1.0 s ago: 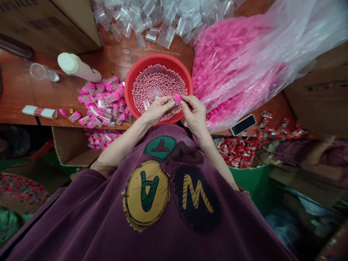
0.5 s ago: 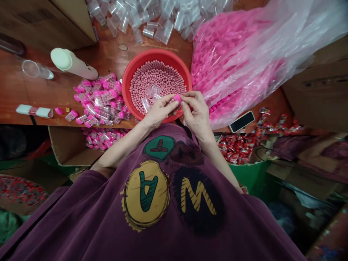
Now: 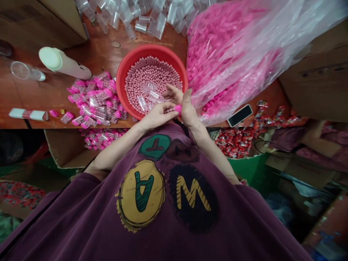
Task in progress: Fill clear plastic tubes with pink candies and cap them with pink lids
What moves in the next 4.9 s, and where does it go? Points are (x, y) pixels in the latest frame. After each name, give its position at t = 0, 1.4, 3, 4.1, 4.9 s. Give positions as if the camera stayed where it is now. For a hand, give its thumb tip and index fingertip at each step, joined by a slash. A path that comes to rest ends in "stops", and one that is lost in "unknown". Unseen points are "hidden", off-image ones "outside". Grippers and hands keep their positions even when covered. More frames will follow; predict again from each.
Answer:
clear plastic tube: (172, 110) (97, 91) hidden hidden hidden
pink lid: (178, 109) (101, 86) hidden hidden hidden
clear plastic tube: hidden (145, 88) hidden (162, 93) (161, 92)
left hand: (184, 113)/(179, 112) (107, 91)/(103, 85) unknown
right hand: (190, 87)/(164, 84) (144, 90)/(144, 85) (210, 96)/(213, 95) (170, 86)/(168, 78) (167, 87)/(167, 79)

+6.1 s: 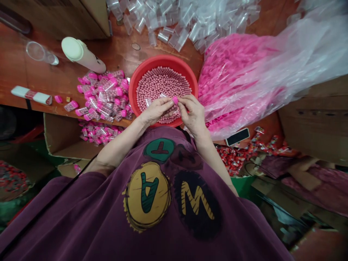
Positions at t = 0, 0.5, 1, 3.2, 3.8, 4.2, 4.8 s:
clear plastic tube: (171, 105) (166, 102) (167, 101) (109, 90) (120, 61) stops
pink lid: (176, 100) (173, 103) (174, 102) (115, 83) (115, 64) stops
clear plastic tube: hidden hidden hidden hidden hidden (175, 108) (174, 100)
left hand: (180, 99)/(177, 103) (180, 100)/(175, 106) (177, 98)/(174, 105) (116, 87)/(115, 83) (167, 98)/(165, 99) (163, 90)/(168, 92) (171, 102)/(176, 96)
right hand: (178, 103)/(173, 102) (187, 97)/(186, 85) (206, 98)/(183, 90) (165, 100)/(166, 96) (164, 99)/(168, 99) (181, 103)/(178, 102) (183, 102)/(180, 98)

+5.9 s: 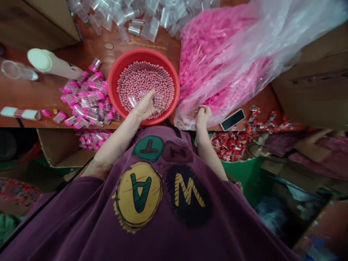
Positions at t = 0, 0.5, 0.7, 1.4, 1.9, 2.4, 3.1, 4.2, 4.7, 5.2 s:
clear plastic tube: (158, 101) (159, 101) (163, 107) (170, 106) (168, 108) (166, 111) (162, 114) (163, 114) (157, 109) (106, 105)
pink lid: hidden hidden (208, 111) (177, 102) (172, 104) (169, 104) (164, 109) (165, 106) (161, 109) (110, 100)
left hand: (156, 88)/(162, 96) (156, 84)/(165, 93) (167, 93)/(168, 100) (177, 106)/(174, 103) (175, 108)/(172, 107) (175, 106)/(172, 110) (172, 109)/(167, 116) (166, 105)/(166, 112) (164, 114)/(164, 119) (115, 103)/(113, 99)

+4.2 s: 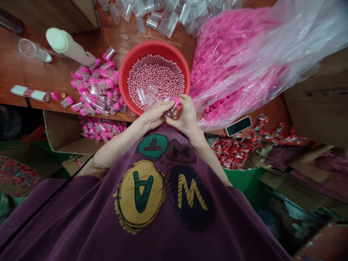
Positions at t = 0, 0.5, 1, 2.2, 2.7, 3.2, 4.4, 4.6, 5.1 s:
clear plastic tube: (173, 109) (167, 104) (117, 95) hidden hidden hidden hidden hidden hidden
pink lid: (176, 102) (170, 105) (120, 90) hidden hidden hidden hidden hidden hidden
clear plastic tube: (152, 91) (152, 91) (153, 90) (147, 81) (156, 95) (157, 101) (160, 99) (162, 96) (170, 96)
left hand: (178, 99)/(176, 108) (173, 109)/(173, 114) (125, 93)/(123, 90) (147, 81)/(148, 78) (158, 91)/(161, 91) (158, 96)/(158, 99) (160, 86)/(160, 93) (164, 91)/(165, 93) (172, 89)/(173, 92)
right hand: (167, 116)/(174, 98) (165, 118)/(167, 102) (154, 94)/(153, 87) (151, 91)/(151, 82) (161, 97)/(155, 88) (158, 103)/(161, 98) (162, 96)/(164, 94) (177, 103)/(176, 101) (208, 111)/(207, 108)

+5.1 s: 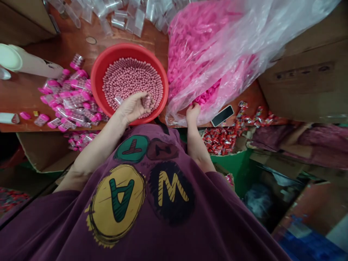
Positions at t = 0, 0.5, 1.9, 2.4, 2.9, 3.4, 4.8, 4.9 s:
clear plastic tube: (146, 102) (151, 95) (139, 103) (136, 104) (141, 124) (141, 115) (76, 100) (76, 99)
pink lid: hidden (192, 108) (139, 96) (136, 98) (150, 122) (146, 111) (82, 96) (82, 95)
clear plastic tube: hidden hidden (101, 110) (101, 110) (101, 110) (101, 110) (119, 97) (120, 96)
left hand: (148, 93)/(150, 96) (149, 99)/(155, 89) (142, 98)/(143, 100) (139, 94)/(138, 101) (148, 124)/(147, 128) (149, 108)/(143, 116) (87, 95)/(89, 96) (85, 95)/(85, 93)
right hand: (191, 106)/(190, 103) (187, 107)/(189, 106) (140, 97)/(141, 96) (141, 104)/(133, 96) (123, 78)/(122, 97) (130, 86)/(125, 94) (118, 103)/(119, 92) (119, 98)/(119, 92)

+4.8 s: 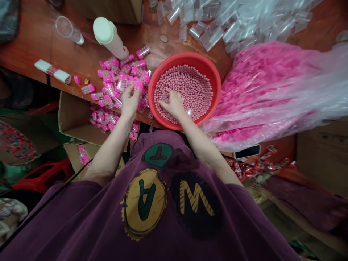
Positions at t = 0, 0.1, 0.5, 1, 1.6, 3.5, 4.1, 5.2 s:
clear plastic tube: (165, 97) (166, 96) (176, 102) (170, 108) (174, 103) (185, 109) (185, 115) (193, 117)
left hand: (143, 86)/(143, 87) (142, 85)/(141, 83) (175, 102)/(175, 101) (169, 107)/(169, 107) (173, 105)/(170, 106) (192, 95)/(183, 106) (188, 112)/(183, 116) (193, 108)/(195, 111)
right hand: (161, 102)/(165, 92) (163, 97)/(165, 92) (175, 100)/(176, 94) (169, 111)/(166, 104) (173, 109)/(172, 99) (188, 110)/(183, 104) (186, 111)/(184, 107) (213, 125)/(214, 126)

